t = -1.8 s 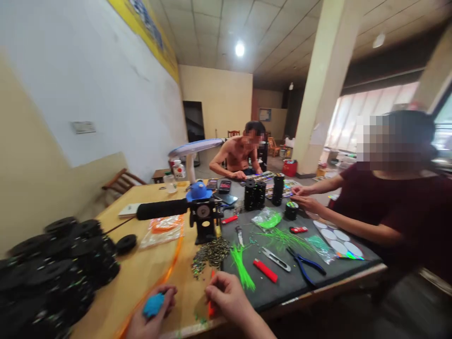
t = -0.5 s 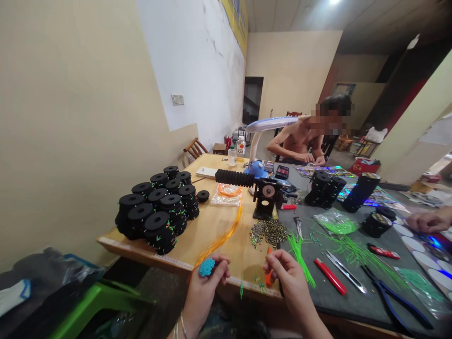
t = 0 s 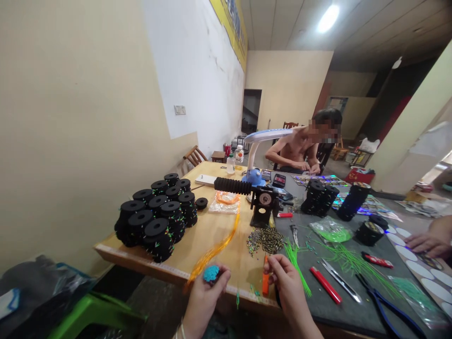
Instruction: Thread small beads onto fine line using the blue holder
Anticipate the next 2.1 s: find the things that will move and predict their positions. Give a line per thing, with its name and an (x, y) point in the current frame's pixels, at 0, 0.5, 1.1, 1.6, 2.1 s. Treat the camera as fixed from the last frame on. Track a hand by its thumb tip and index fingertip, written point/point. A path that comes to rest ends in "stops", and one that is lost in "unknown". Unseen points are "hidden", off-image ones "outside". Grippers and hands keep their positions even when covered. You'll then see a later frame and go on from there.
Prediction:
left hand: (229, 272)/(227, 275) (231, 273)/(230, 274) (222, 273)/(224, 271) (224, 281)/(226, 280) (223, 281)/(225, 276)
right hand: (270, 258)/(269, 265) (270, 262)/(269, 269) (273, 264)/(272, 268) (273, 266)/(272, 272) (272, 267)/(272, 274)

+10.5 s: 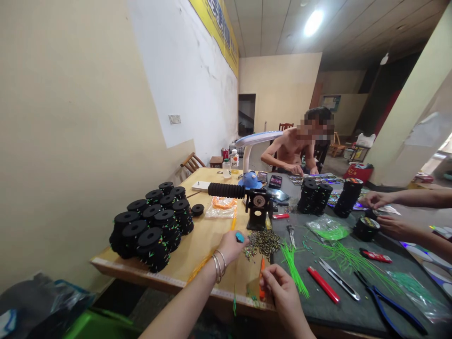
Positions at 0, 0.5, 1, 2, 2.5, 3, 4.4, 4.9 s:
red lighter: (323, 284) (323, 284) (323, 284) (323, 284) (323, 284) (317, 277) (277, 313) (277, 311)
left hand: (250, 240)/(245, 243) (228, 265)/(223, 268) (209, 295)/(206, 303) (290, 259)/(287, 255) (289, 267)/(279, 271) (261, 288)/(254, 289) (263, 282)/(267, 285) (266, 284)/(267, 286)
right hand: (263, 271)/(264, 280) (259, 270)/(260, 277) (258, 268)/(260, 277) (254, 298)/(251, 302) (282, 333)/(278, 333) (325, 284)/(318, 279) (277, 284)/(273, 319) (277, 282)/(272, 318)

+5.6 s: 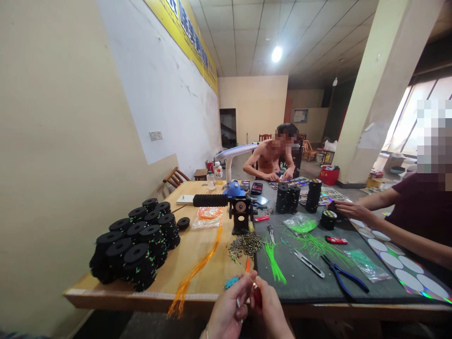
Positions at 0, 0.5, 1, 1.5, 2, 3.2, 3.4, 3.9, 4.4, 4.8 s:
red lighter: (257, 296) (287, 265) (294, 270) (300, 274) stops
left hand: (250, 275)/(250, 276) (244, 279)/(246, 280) (243, 283)/(245, 283) (240, 284)/(236, 285) (240, 286)/(237, 289) (212, 314)/(212, 325) (214, 315)/(214, 325) (218, 317)/(218, 327) (217, 315)/(218, 325) (235, 311)/(235, 316)
right hand: (255, 273)/(255, 301) (287, 265)/(284, 272) (285, 273)/(284, 265) (246, 293)/(245, 296) (243, 291)/(244, 300) (252, 332)/(250, 333) (259, 338)/outside (259, 315)/(261, 309) (257, 304)/(257, 310) (256, 299)/(256, 307)

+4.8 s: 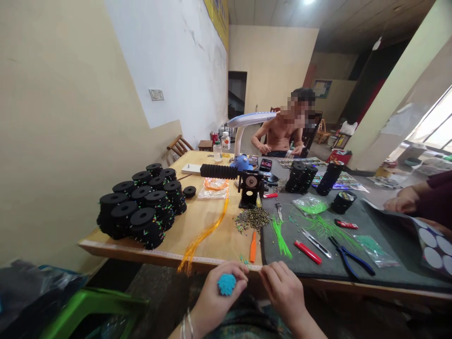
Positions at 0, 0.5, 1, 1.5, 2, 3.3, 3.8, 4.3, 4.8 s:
left hand: (245, 281)/(245, 285) (260, 257)/(253, 261) (252, 251)/(251, 257) (252, 252)/(249, 257) (243, 243)/(239, 245) stops
right hand: (265, 271)/(263, 276) (276, 246)/(275, 249) (259, 247)/(257, 247) (255, 242)/(255, 248) (250, 247)/(254, 253) (241, 252)/(246, 259) stops

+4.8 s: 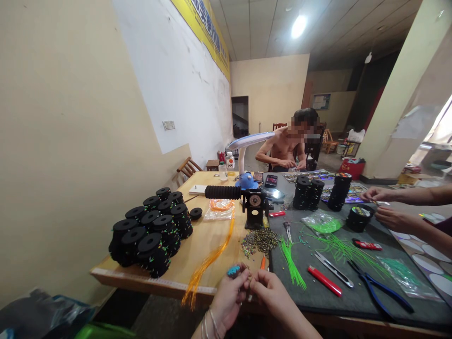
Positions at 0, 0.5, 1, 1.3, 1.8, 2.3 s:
left hand: (250, 270)/(248, 270) (249, 270)/(247, 270) (250, 270)/(248, 270) (251, 269)/(247, 271) (248, 254)/(241, 254) (243, 249)/(237, 250)
right hand: (247, 282)/(253, 289) (246, 282)/(252, 289) (246, 280)/(252, 289) (246, 277)/(252, 287) (248, 261)/(249, 271) (239, 262)/(242, 264)

